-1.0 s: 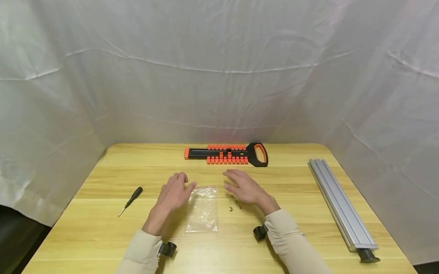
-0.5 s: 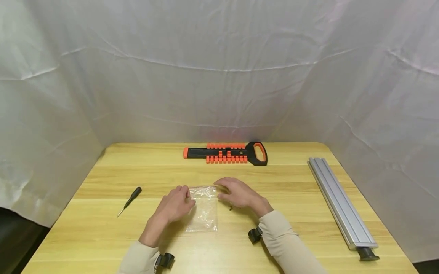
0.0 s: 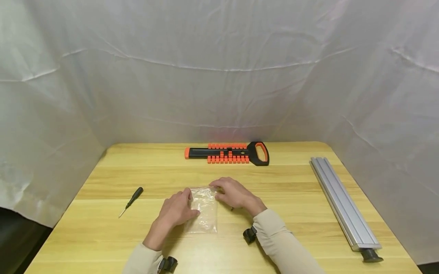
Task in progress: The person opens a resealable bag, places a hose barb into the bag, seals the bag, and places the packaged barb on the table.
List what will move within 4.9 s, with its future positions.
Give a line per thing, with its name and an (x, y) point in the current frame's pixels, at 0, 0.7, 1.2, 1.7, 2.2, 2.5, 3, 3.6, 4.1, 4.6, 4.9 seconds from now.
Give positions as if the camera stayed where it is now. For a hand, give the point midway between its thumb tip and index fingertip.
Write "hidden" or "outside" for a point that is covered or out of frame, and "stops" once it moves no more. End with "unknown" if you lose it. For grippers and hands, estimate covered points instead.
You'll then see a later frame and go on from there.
clear resealable plastic bag: (203, 209) (203, 208) (201, 207) (203, 201) (205, 200) (204, 199) (197, 197) (191, 196) stops
left hand: (196, 208) (196, 205) (193, 197) (195, 188) (201, 183) (198, 184) (210, 193) (214, 204) (213, 199) (216, 196) (215, 195)
right hand: (213, 190) (213, 190) (213, 190) (215, 187) (218, 188) (220, 187) (222, 190) (223, 191) (221, 191) stops

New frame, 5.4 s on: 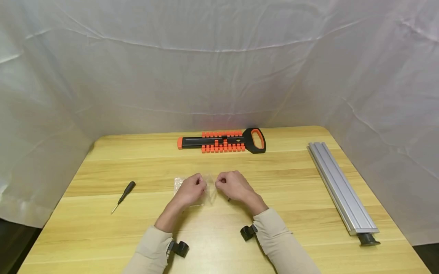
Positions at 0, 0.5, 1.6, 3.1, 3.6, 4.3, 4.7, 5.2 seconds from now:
small metal hose barb: hidden hidden hidden (230, 186) (219, 185) hidden hidden hidden
left hand: (205, 185) (210, 185) (216, 185) stops
right hand: (218, 184) (218, 182) (220, 183) (230, 186) (220, 184) (230, 181) (238, 183) (239, 186)

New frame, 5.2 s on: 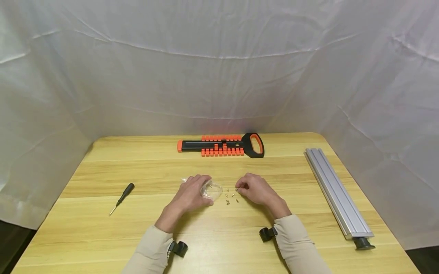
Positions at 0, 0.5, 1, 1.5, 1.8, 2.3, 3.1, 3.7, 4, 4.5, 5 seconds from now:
small metal hose barb: (237, 190) (236, 189) (230, 187) (216, 188) hidden hidden hidden hidden hidden hidden hidden
small metal hose barb: hidden hidden hidden hidden hidden hidden (235, 189) (232, 188) (223, 189) (215, 190) hidden
right hand: (238, 190) (238, 189) (230, 186) (218, 190) (220, 188) (233, 186) (236, 190) (233, 188) (223, 188) (216, 191) (223, 187)

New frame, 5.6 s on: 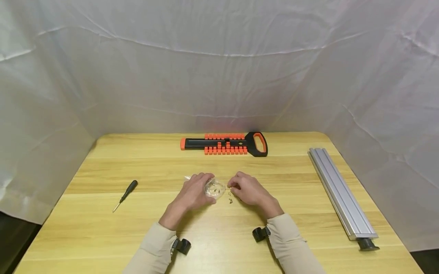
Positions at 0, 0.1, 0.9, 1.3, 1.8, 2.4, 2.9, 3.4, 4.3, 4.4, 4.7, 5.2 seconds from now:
small metal hose barb: (230, 188) (230, 188) (227, 186) (219, 187) hidden hidden hidden hidden hidden hidden hidden hidden
small metal hose barb: (229, 193) (229, 193) (229, 193) (229, 193) (229, 193) (229, 193) (229, 193) (228, 191) (218, 187) hidden hidden hidden
right hand: (231, 188) (231, 188) (228, 187) (220, 189) (224, 186) (230, 192) (231, 194) (229, 192) (220, 189) (221, 188) (227, 186) (236, 190)

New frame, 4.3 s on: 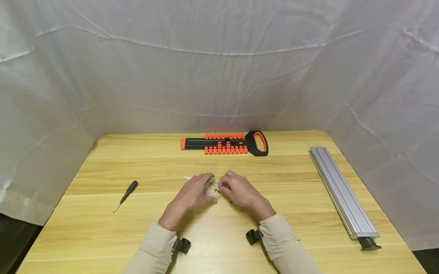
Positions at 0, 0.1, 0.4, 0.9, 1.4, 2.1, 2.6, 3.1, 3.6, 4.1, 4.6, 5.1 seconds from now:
small metal hose barb: hidden hidden hidden hidden (236, 191) (233, 188) (222, 187) hidden hidden hidden hidden hidden
right hand: (221, 188) (221, 188) (228, 186) (236, 189) (238, 193) (235, 189) (224, 188) (224, 187) (234, 187) (244, 192) (249, 194) (249, 194)

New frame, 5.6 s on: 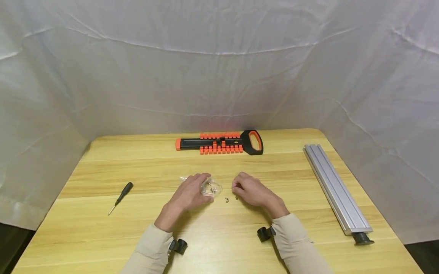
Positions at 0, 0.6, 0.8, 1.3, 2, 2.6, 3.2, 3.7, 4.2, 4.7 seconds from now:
small metal hose barb: (233, 188) (217, 186) (216, 185) hidden hidden hidden hidden hidden hidden hidden
small metal hose barb: (237, 198) (237, 198) (237, 198) (237, 198) (237, 198) (235, 196) (234, 196) (232, 192) (223, 188) (215, 187)
right hand: (234, 189) (220, 187) (219, 187) (222, 188) (233, 191) (236, 198) (236, 198) (233, 192) (224, 188) (217, 188)

